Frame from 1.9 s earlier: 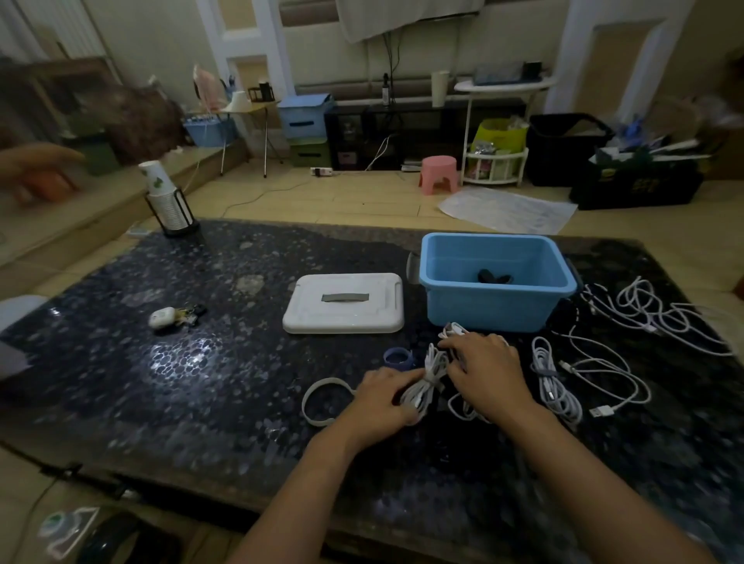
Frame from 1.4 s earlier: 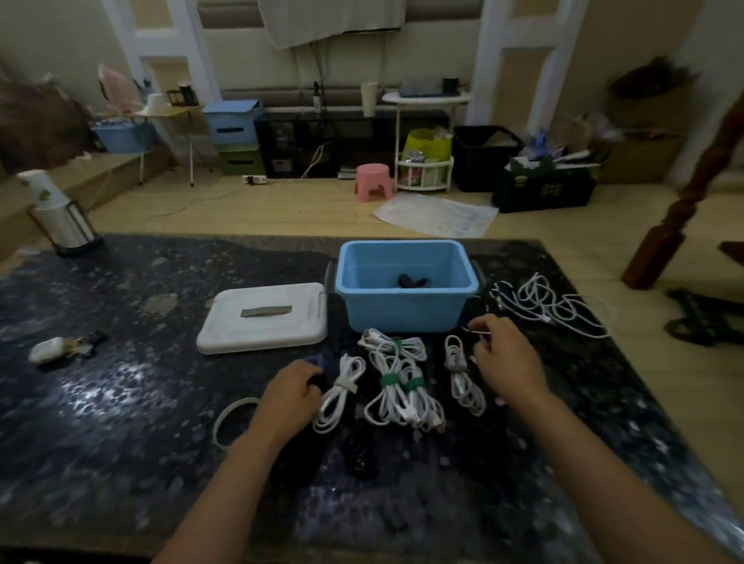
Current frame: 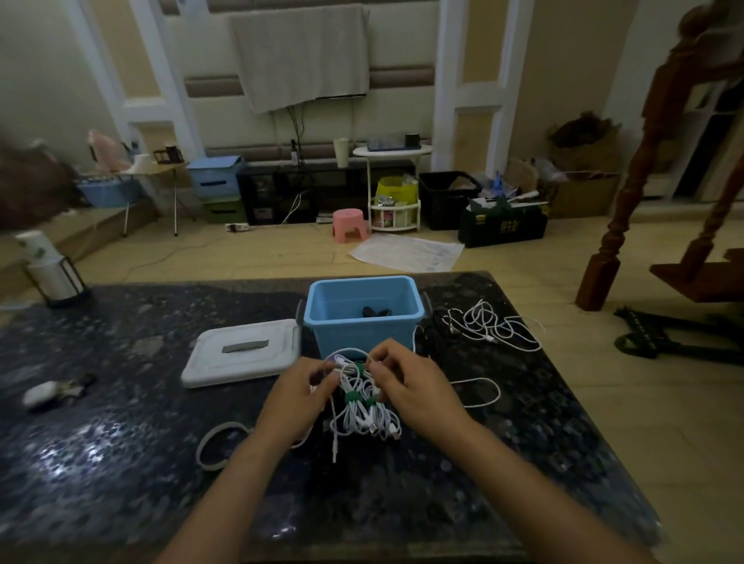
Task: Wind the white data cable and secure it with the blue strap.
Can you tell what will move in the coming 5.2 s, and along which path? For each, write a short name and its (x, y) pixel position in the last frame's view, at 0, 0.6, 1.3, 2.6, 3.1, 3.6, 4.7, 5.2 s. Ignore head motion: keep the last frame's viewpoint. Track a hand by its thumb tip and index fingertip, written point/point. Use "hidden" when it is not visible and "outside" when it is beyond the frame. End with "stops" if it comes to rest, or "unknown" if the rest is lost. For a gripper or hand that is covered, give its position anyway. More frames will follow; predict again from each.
white data cable: (352, 351) (367, 339) (346, 327) (365, 367) (322, 374) (342, 366) (311, 362) (301, 381)
left hand: (337, 372)/(339, 373) (283, 411)/(276, 400) (339, 368)/(350, 384) (268, 325)/(300, 340) (284, 327)/(299, 361) (331, 359)/(331, 394) (327, 350)/(317, 361) (294, 332)/(315, 367)
right hand: (368, 361)/(369, 367) (377, 347)/(374, 354) (374, 346)/(369, 349) (390, 367)/(398, 383) (362, 370)/(369, 389) (366, 360)/(387, 377) (331, 384)/(328, 389) (323, 401)/(340, 414)

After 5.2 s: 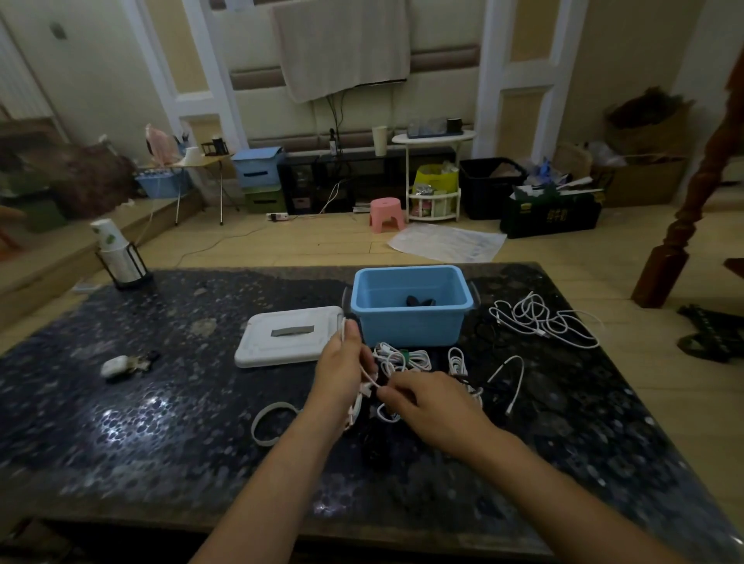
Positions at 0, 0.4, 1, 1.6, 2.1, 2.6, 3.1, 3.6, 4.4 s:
white data cable: (360, 365) (358, 393) (395, 365) (367, 327) (375, 348) (377, 349) (339, 332) (395, 357) (399, 360)
left hand: (349, 317)/(370, 353) (343, 298)/(345, 343) (398, 331)/(415, 374) (355, 310)/(361, 353) (366, 312)/(381, 347) (391, 345)/(395, 368) (331, 294)/(355, 330) (407, 343)/(404, 400) (417, 369)/(406, 367)
right hand: (377, 386)/(393, 400) (400, 386)/(423, 407) (419, 339)/(425, 356) (443, 324)/(447, 340) (373, 394)/(373, 394) (376, 391)/(375, 392) (394, 404)/(414, 422) (420, 341)/(424, 355) (410, 344)/(406, 365)

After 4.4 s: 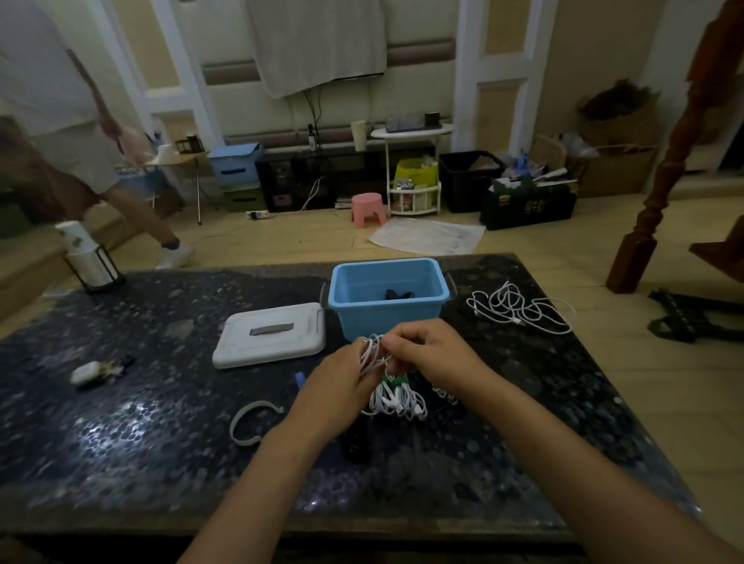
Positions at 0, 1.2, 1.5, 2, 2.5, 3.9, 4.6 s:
white data cable: (372, 354) (360, 349) (300, 324) (271, 319) (283, 305) (406, 340) (418, 335)
blue strap: (300, 379) (300, 379) (300, 379) (300, 379) (298, 372) (424, 340) (405, 340)
left hand: (390, 361)/(381, 360) (357, 368)/(361, 376) (292, 335)/(297, 356) (267, 329)/(274, 346) (278, 317)/(285, 329) (400, 346)/(402, 362) (414, 347)/(411, 365)
right hand: (382, 337)/(379, 358) (352, 348)/(366, 369) (372, 343)/(372, 351) (328, 376)/(327, 365) (297, 368)/(306, 365) (441, 350)/(424, 354) (412, 346)/(409, 352)

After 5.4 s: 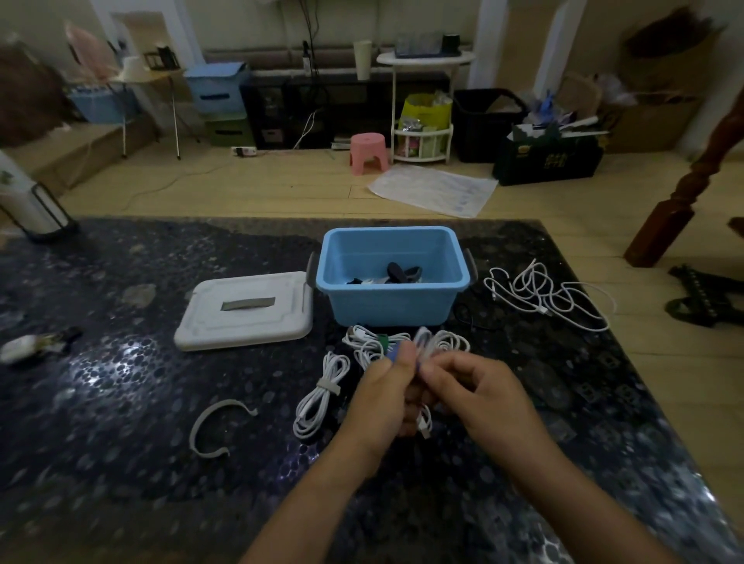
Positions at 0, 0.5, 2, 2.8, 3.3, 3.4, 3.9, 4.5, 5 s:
white data cable: (425, 347) (418, 350) (417, 390) (422, 402) (419, 407) (419, 407) (411, 398) (400, 396) (399, 402)
blue strap: (398, 352) (403, 370) (407, 356) (410, 376) (408, 385) (410, 387) (405, 379) (413, 381) (417, 387)
left hand: (410, 339)/(429, 380) (396, 328)/(402, 358) (410, 357)/(396, 372) (405, 347)/(406, 362) (403, 362)/(398, 375) (405, 364)/(402, 376) (402, 358)/(397, 373) (406, 363)/(404, 371) (411, 368)/(415, 370)
right hand: (417, 365)/(415, 382) (412, 387)/(429, 413) (427, 360)/(420, 360) (423, 372)/(410, 370) (422, 378)/(408, 377) (422, 377)/(408, 377) (415, 376)/(406, 378) (421, 377)/(429, 358) (421, 378)/(417, 370)

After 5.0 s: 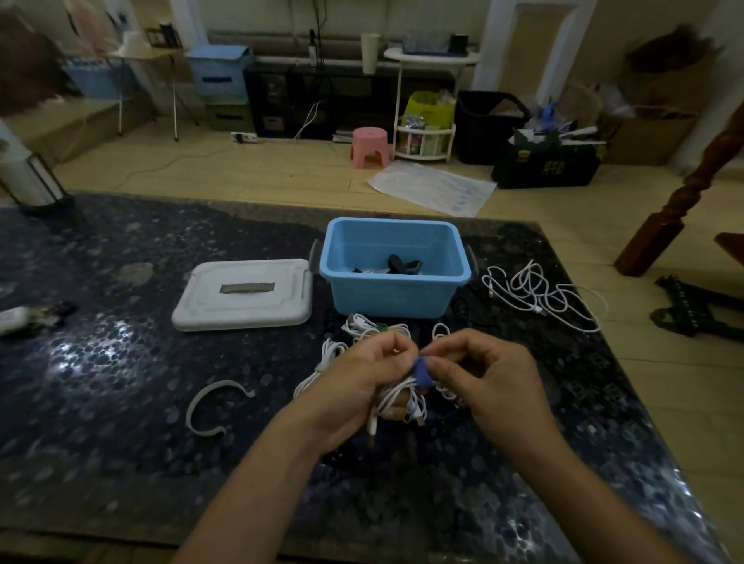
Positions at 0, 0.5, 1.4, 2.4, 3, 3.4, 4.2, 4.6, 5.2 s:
white data cable: (402, 386) (435, 385) (456, 379) (438, 377) (441, 384) (437, 401) (405, 362) (422, 370) (440, 379)
blue strap: (421, 372) (424, 375) (448, 371) (458, 373) (456, 379) (465, 404) (430, 363) (426, 371) (434, 385)
left hand: (415, 354)/(418, 357) (418, 353)/(416, 361) (464, 403)/(476, 402) (467, 395)/(463, 349) (468, 379)/(466, 374) (474, 410)/(474, 404) (429, 366)/(432, 351) (426, 364)/(422, 363) (435, 375)/(434, 372)
right hand: (425, 364)/(422, 355) (432, 359)/(422, 357) (450, 368)/(455, 360) (457, 342)/(459, 335) (447, 359)/(443, 349) (444, 365)/(443, 361) (437, 364)/(424, 361) (430, 379)/(428, 373) (440, 376)/(434, 363)

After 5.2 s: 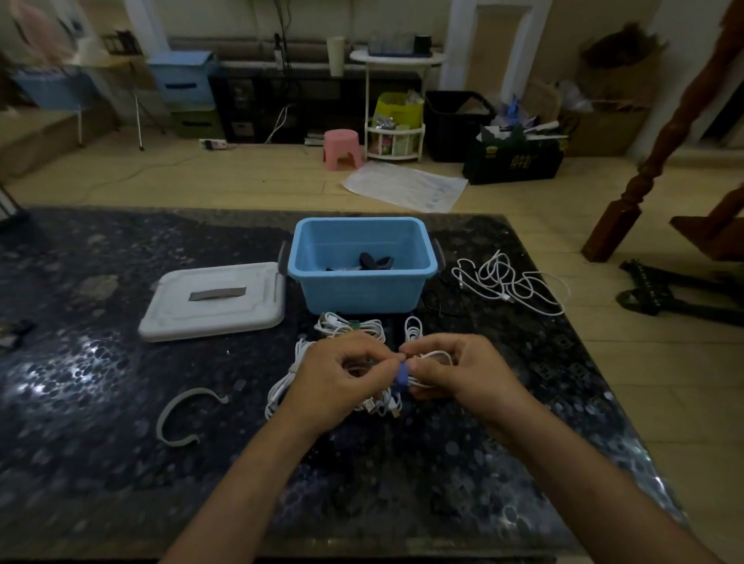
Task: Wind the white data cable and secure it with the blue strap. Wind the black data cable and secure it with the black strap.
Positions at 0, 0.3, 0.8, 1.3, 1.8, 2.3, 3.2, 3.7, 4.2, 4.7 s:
white data cable: (407, 367) (394, 364) (362, 349) (420, 377) (479, 370) (447, 359) (428, 315) (412, 352) (383, 363) (421, 329)
blue strap: (401, 373) (394, 365) (356, 355) (398, 357) (429, 359) (454, 360) (437, 324) (426, 361) (387, 369) (429, 338)
white cable bundle with grey strap: (286, 381) (286, 381) (286, 381) (286, 381) (286, 381) (286, 381) (286, 381) (286, 381) (285, 358) (218, 344)
white cable bundle with green strap: (347, 372) (347, 372) (347, 372) (347, 372) (347, 372) (349, 366) (256, 347) (273, 342) (277, 342) (220, 325)
white cable bundle with green strap: (388, 400) (388, 400) (388, 400) (388, 400) (388, 400) (388, 400) (388, 400) (388, 400) (371, 360) (408, 340)
left hand: (400, 363)/(400, 361) (402, 379)/(400, 358) (358, 361)/(359, 358) (352, 420)/(358, 389) (342, 386)/(318, 360) (360, 362)/(339, 382) (269, 361)/(253, 351) (282, 353)/(263, 328) (298, 380)/(282, 374) (238, 333)/(232, 355)
right hand: (408, 365)/(401, 353) (402, 363)/(396, 343) (364, 361)/(370, 339) (410, 381)/(421, 367) (479, 353)/(477, 370) (422, 372)/(443, 369) (420, 334)/(434, 329) (422, 371)/(425, 340) (368, 384)/(387, 352) (402, 346)/(424, 333)

